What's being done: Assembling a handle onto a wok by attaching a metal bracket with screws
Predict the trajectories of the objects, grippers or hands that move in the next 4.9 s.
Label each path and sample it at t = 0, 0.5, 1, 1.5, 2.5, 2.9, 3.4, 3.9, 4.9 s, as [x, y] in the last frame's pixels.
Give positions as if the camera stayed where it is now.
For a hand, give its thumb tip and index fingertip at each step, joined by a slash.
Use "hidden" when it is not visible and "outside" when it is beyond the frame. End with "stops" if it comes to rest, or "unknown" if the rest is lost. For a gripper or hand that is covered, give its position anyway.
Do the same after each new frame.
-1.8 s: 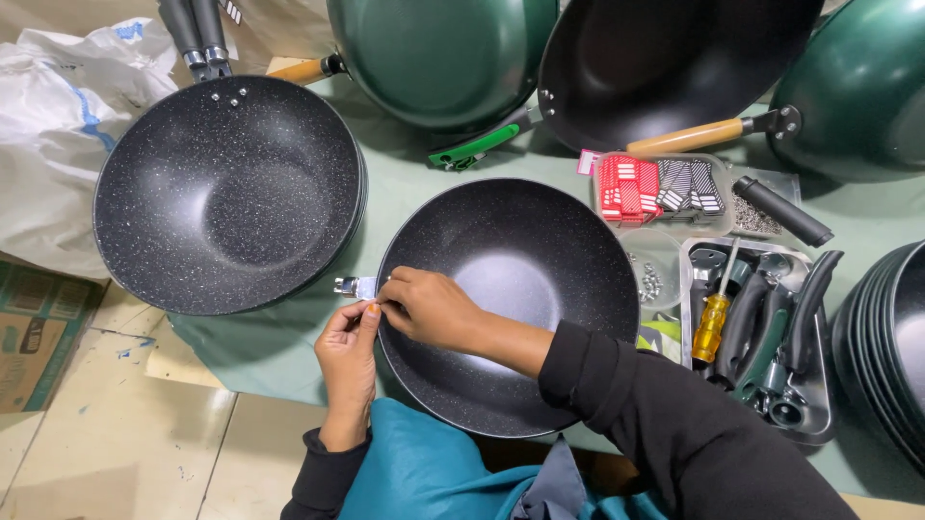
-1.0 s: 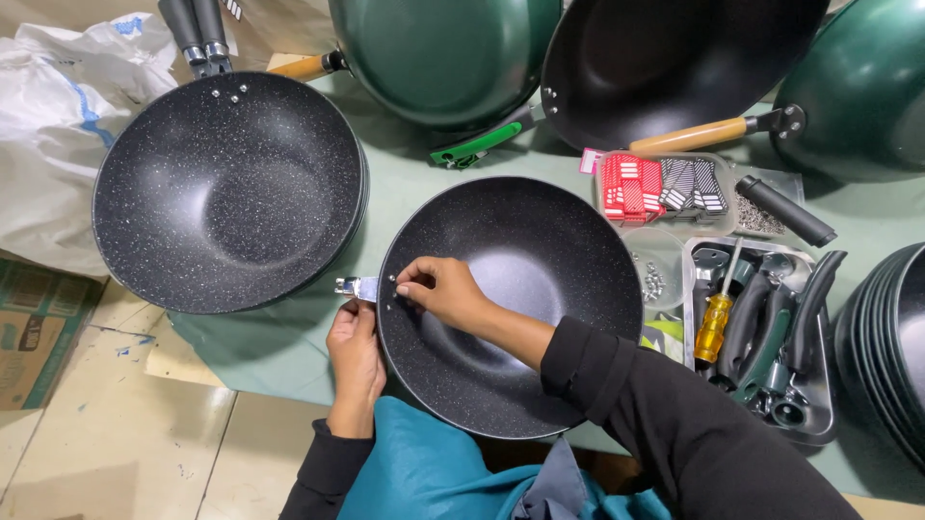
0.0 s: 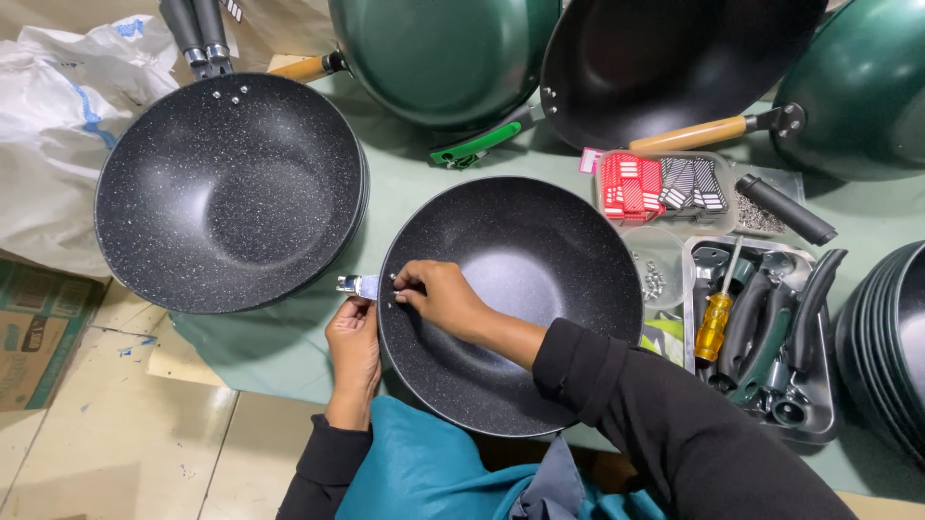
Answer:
green wok with black speckled interior: [510, 305] [510, 306] [510, 306] [509, 306] [509, 307] [509, 307] [508, 307] [509, 308] [495, 293]
right hand: [398, 293]/[399, 291] [399, 293]/[400, 291] [400, 293]/[401, 291] [401, 292]/[401, 290] [403, 293]/[401, 291] [403, 294]/[401, 295] [401, 294]/[402, 293] [397, 295]/[398, 292] [380, 372]/[383, 289]

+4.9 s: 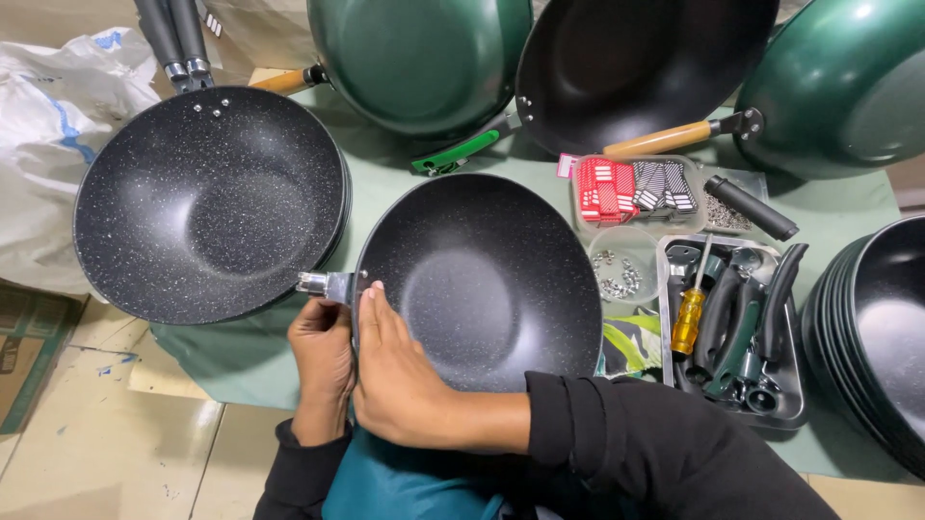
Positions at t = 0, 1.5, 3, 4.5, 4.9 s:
green wok with black speckled interior: [477, 296] [616, 238] [604, 236] [577, 259] [576, 257]
metal handle bracket: [328, 285] [706, 135] [720, 134] [711, 184] [708, 182]
left hand: [355, 299]/[350, 297] [664, 153]/[667, 146] [682, 146]/[679, 152] [674, 195]/[672, 199] [671, 190]/[676, 191]
right hand: [365, 378]/[366, 296] [679, 222]/[654, 184] [681, 211]/[660, 178] [672, 252]/[648, 221] [671, 250]/[646, 219]

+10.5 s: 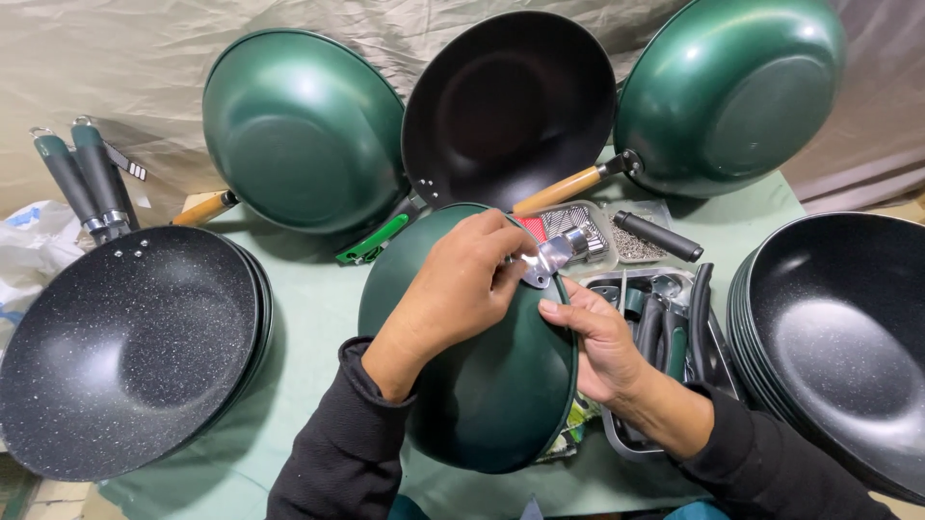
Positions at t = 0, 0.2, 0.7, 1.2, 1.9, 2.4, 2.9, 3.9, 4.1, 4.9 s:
left hand: [520, 266]/[530, 259] [521, 264]/[529, 257] [515, 261]/[537, 246] [518, 260]/[534, 245] [516, 261]/[533, 245] [520, 265]/[531, 241] [521, 265]/[533, 238] [523, 260]/[517, 264] [516, 251]/[522, 240] [518, 248]/[522, 250]

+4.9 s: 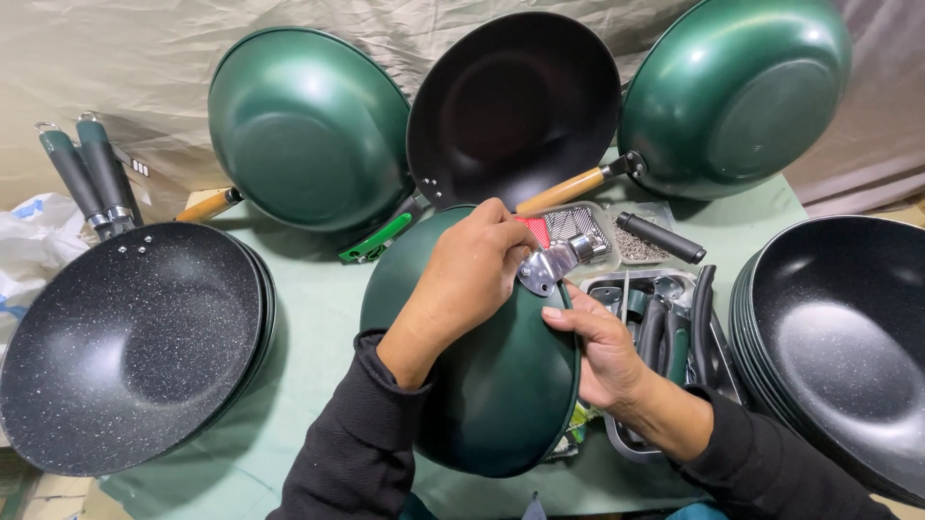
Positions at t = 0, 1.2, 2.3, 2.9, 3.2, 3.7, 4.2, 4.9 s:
green wok with black speckled interior: [473, 344] [386, 318] [403, 351] stops
metal handle bracket: [555, 260] [268, 356] [273, 431] stops
left hand: [523, 247]/[528, 250] [290, 377]/[285, 379] [291, 436]/[292, 425] stops
right hand: [545, 312]/[532, 288] [335, 418]/[293, 361] [352, 419]/[352, 386] [556, 324]/[541, 334] [551, 326]/[550, 334] [547, 325]/[538, 326] [551, 295]/[546, 300] [540, 323]/[546, 314]

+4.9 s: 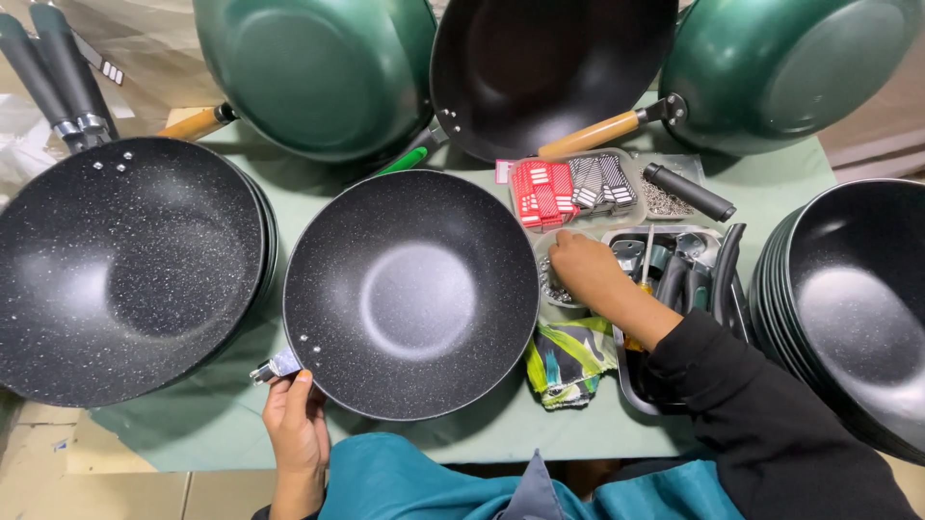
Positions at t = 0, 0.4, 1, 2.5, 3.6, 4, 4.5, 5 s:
green wok with black speckled interior: [410, 295] [413, 295] [416, 294] [422, 292] [423, 292] stops
metal handle bracket: [276, 367] [276, 360] [278, 360] [284, 357] [287, 357] stops
small silver screw: hidden hidden [504, 261] [326, 357] hidden hidden hidden hidden
left hand: [305, 374]/[304, 358] [304, 369]/[308, 356] [298, 374]/[303, 370] [318, 358]/[315, 356] [317, 369]/[312, 364] stops
right hand: [557, 273]/[564, 264] [575, 265]/[561, 259] [517, 266]/[518, 260] [330, 356]/[329, 352] [321, 361]/[321, 357] [320, 361]/[318, 356] [320, 360]/[322, 355] [323, 355]/[326, 353]

